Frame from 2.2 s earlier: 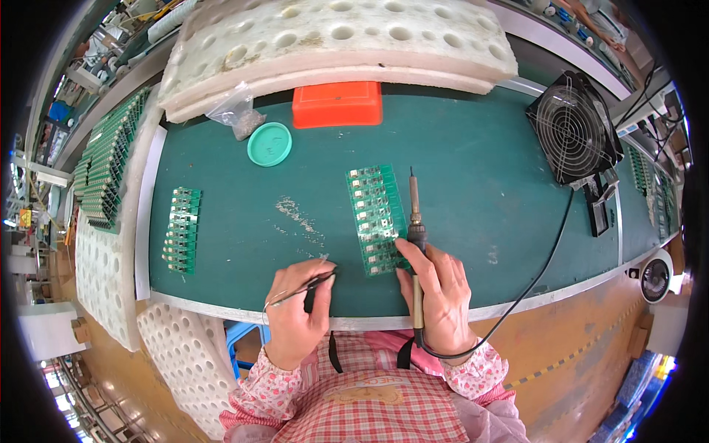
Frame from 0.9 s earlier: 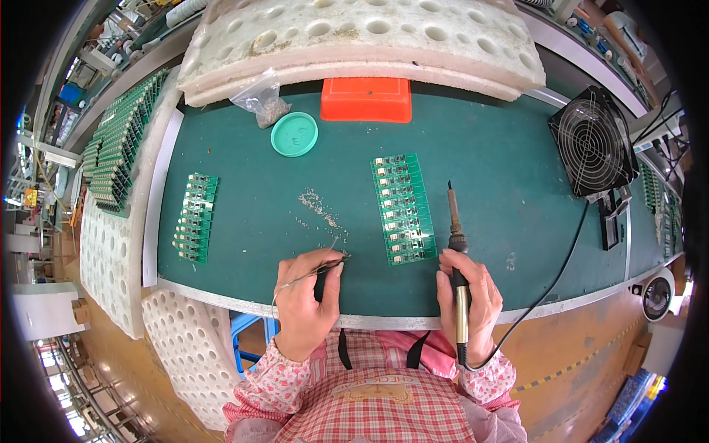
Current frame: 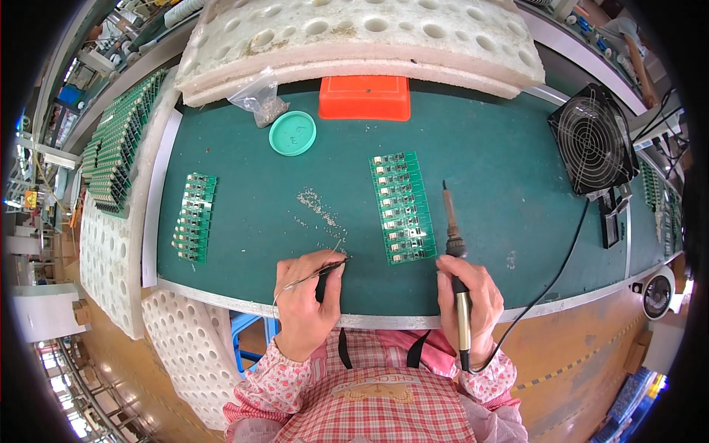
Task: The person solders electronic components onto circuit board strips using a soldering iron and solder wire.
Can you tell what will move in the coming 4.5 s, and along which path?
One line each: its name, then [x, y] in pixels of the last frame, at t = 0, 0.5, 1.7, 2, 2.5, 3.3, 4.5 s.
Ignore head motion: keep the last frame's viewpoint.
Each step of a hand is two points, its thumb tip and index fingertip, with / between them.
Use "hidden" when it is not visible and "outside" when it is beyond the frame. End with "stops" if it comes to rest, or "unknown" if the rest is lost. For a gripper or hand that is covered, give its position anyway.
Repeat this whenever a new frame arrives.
soldering iron: [458, 259] [390, 240] [388, 229] [416, 236] [471, 266] [478, 274] [474, 298]
black tweezers: [316, 275] [312, 282] [328, 283] [328, 278] [323, 283] [319, 285] [355, 278]
solder wire: [300, 280] [296, 288] [298, 289] [300, 287] [299, 287] [298, 287] [332, 284]
left hand: [337, 269]/[338, 263] [332, 275]/[330, 264] [336, 275]/[335, 267] [338, 275]/[336, 270] [335, 277]/[335, 274] [333, 276]/[337, 270] [375, 271]/[383, 261]
right hand: [442, 273]/[448, 257] [375, 262]/[369, 251] [377, 260]/[365, 239] [395, 254]/[391, 243] [448, 278]/[450, 264] [456, 287]/[465, 268] [460, 304]/[470, 292]

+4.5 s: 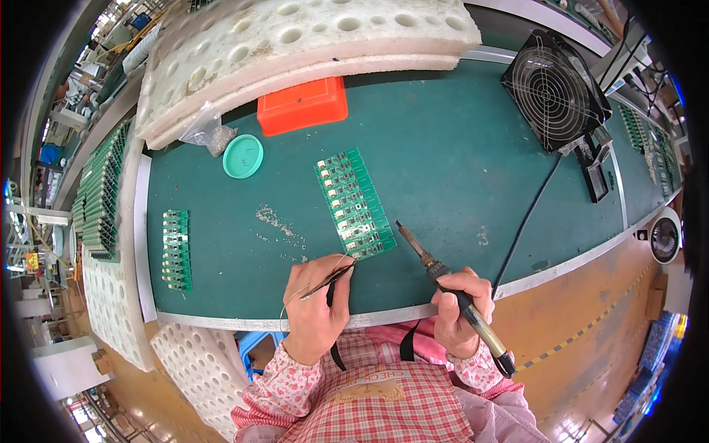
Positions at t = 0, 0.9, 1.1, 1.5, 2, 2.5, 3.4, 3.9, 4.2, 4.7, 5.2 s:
soldering iron: [446, 282] [437, 305] [436, 305] [434, 305] [415, 318] [418, 319] [409, 239] [465, 225] [592, 261] [617, 198] [492, 307]
black tweezers: [328, 281] [331, 281] [332, 281] [333, 282] [334, 282] [335, 282] [235, 297] [253, 290] stops
solder wire: [304, 290] [303, 291] [304, 291] [304, 291] [305, 291] [305, 291] [211, 308] [215, 307] [292, 308] [328, 289] [350, 294]
green circuit board strip: [354, 205] [354, 205] [354, 205] [354, 205] [354, 205] [354, 205] [352, 205] [379, 211] stops
left hand: [345, 272]/[348, 261] [345, 273]/[349, 261] [346, 271]/[348, 263] [346, 272]/[350, 262] [347, 272]/[352, 262] [348, 272]/[352, 261] [236, 296]/[233, 284] [233, 305]/[230, 284] [325, 300]/[316, 305] [361, 275]/[356, 282] [388, 283]/[378, 294]
right hand: [432, 292]/[441, 277] [422, 321]/[433, 303] [420, 320]/[432, 301] [416, 313]/[428, 299] [398, 317]/[404, 310] [406, 315]/[404, 313] [381, 271]/[390, 232] [433, 257]/[455, 217] [583, 253]/[585, 244] [611, 183]/[615, 169] [482, 293]/[494, 286]

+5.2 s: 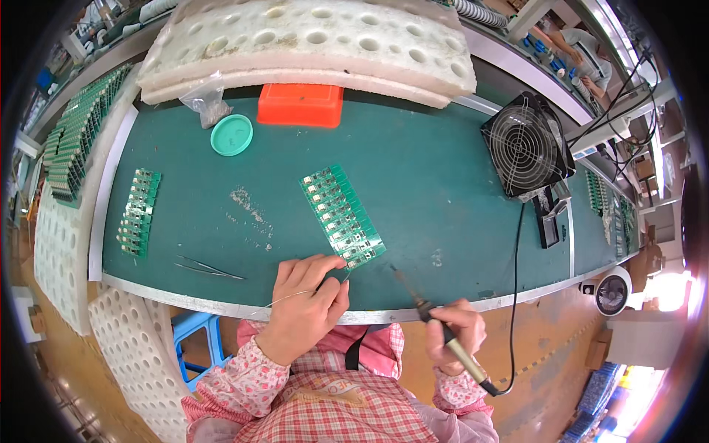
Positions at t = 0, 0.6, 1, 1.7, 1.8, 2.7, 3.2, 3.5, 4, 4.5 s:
soldering iron: [439, 323] [408, 326] [406, 326] [387, 335] [389, 335] [396, 332] [413, 337] [400, 313] [438, 307] [405, 309]
solder wire: [304, 291] [310, 292] [310, 292] [311, 293] [311, 293] [314, 291] [310, 296] [312, 314] [297, 289] [304, 288]
left hand: [341, 287]/[331, 295] [346, 287]/[337, 290] [346, 288]/[336, 291] [344, 288]/[335, 292] [346, 289]/[337, 288] [350, 287]/[341, 288] [348, 294]/[337, 295] [356, 326]/[344, 327] [338, 287]/[325, 296] [343, 285]/[330, 290]
right hand: [431, 310]/[444, 304] [393, 319]/[402, 314] [391, 318]/[400, 313] [378, 328]/[378, 321] [381, 330]/[381, 323] [388, 322]/[387, 318] [400, 329]/[398, 325] [391, 326]/[375, 312] [418, 300]/[425, 293] [379, 305]/[394, 298]

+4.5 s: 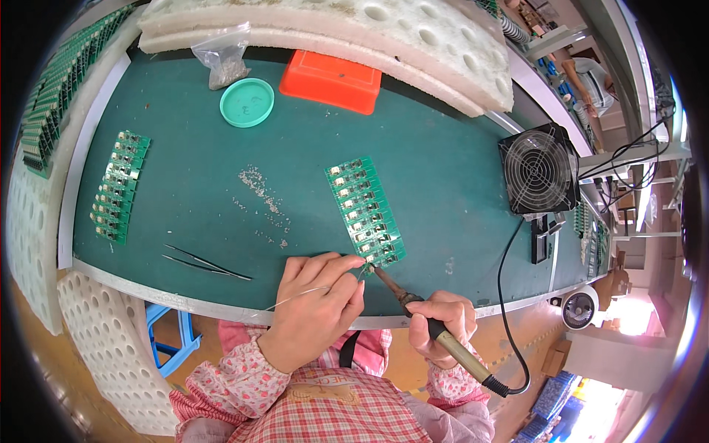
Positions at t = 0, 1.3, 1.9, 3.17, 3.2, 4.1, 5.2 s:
soldering iron: [428, 319] [442, 311] [405, 329] [451, 288] [451, 287] [443, 298] [453, 288]
right hand: [403, 314]/[416, 307] [427, 299]/[437, 297] [385, 313]/[393, 309] [451, 273]/[447, 278] [453, 274]/[448, 278] [439, 285]/[440, 288] [458, 271]/[452, 280]

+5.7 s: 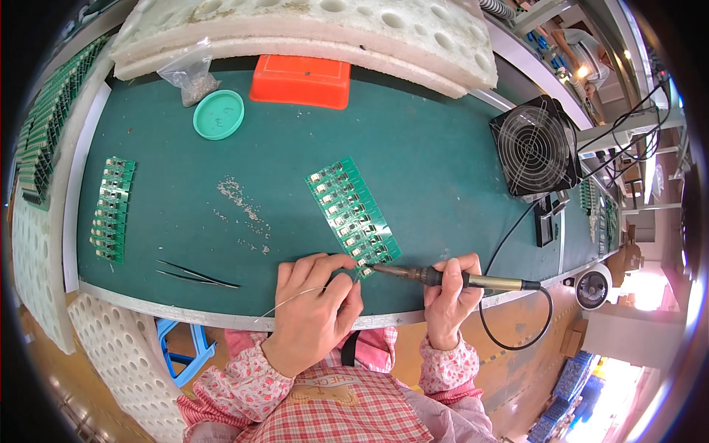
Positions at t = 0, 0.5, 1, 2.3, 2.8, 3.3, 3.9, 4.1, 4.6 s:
soldering iron: [448, 278] [447, 284] [464, 292] [459, 291] [430, 319] [415, 312] [395, 323] [434, 309] [439, 286]
left hand: [350, 287]/[341, 296] [350, 287]/[341, 296] [350, 287]/[339, 297] [350, 287]/[337, 296] [349, 284]/[340, 282] stops
right hand: [448, 262]/[442, 271] [447, 267]/[443, 274] [474, 275]/[464, 284] [466, 273]/[458, 281] [413, 310]/[426, 304] [391, 302]/[404, 299] [380, 310]/[384, 306] [416, 294]/[428, 294] [431, 270]/[435, 275]

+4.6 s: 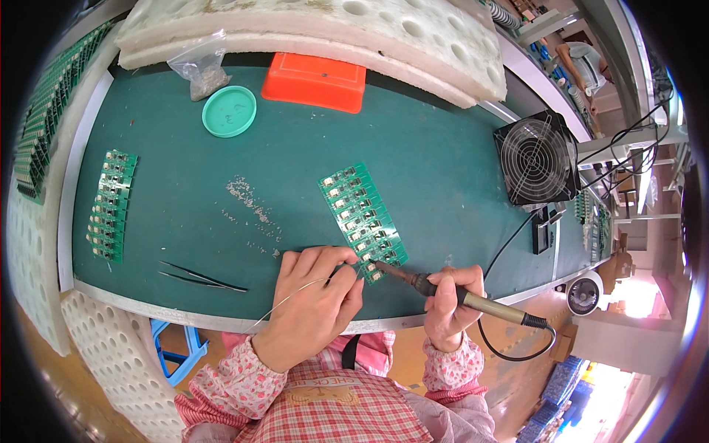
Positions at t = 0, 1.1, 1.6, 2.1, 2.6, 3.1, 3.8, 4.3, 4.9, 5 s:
soldering iron: [443, 291] [451, 301] [442, 308] [422, 305] [399, 318] [461, 287] [399, 315] [442, 302] [426, 311] [422, 311]
solder wire: [309, 282] [309, 281] [304, 273] [306, 274] [307, 275] [299, 272] [325, 342] [282, 298] [289, 284] [290, 285]
green circuit board strip: [362, 221] [362, 221] [362, 223] [364, 222] [371, 221] [366, 223] [360, 238] [360, 238] [367, 237] [367, 238]
left hand: [355, 284]/[344, 290] [355, 284]/[344, 287] [351, 277]/[340, 279] [354, 277]/[343, 276] [351, 277]/[344, 274] [351, 278]/[333, 283] [360, 334]/[358, 329] [321, 294]/[307, 311] [342, 282]/[327, 294] [346, 281]/[331, 291]
right hand: [437, 275]/[440, 281] [447, 293]/[443, 291] [430, 296]/[440, 293] [398, 296]/[411, 290] [379, 303]/[386, 301] [461, 279]/[460, 278] [391, 322]/[383, 310] [419, 302]/[441, 291] [400, 304]/[416, 298] [398, 304]/[412, 298]

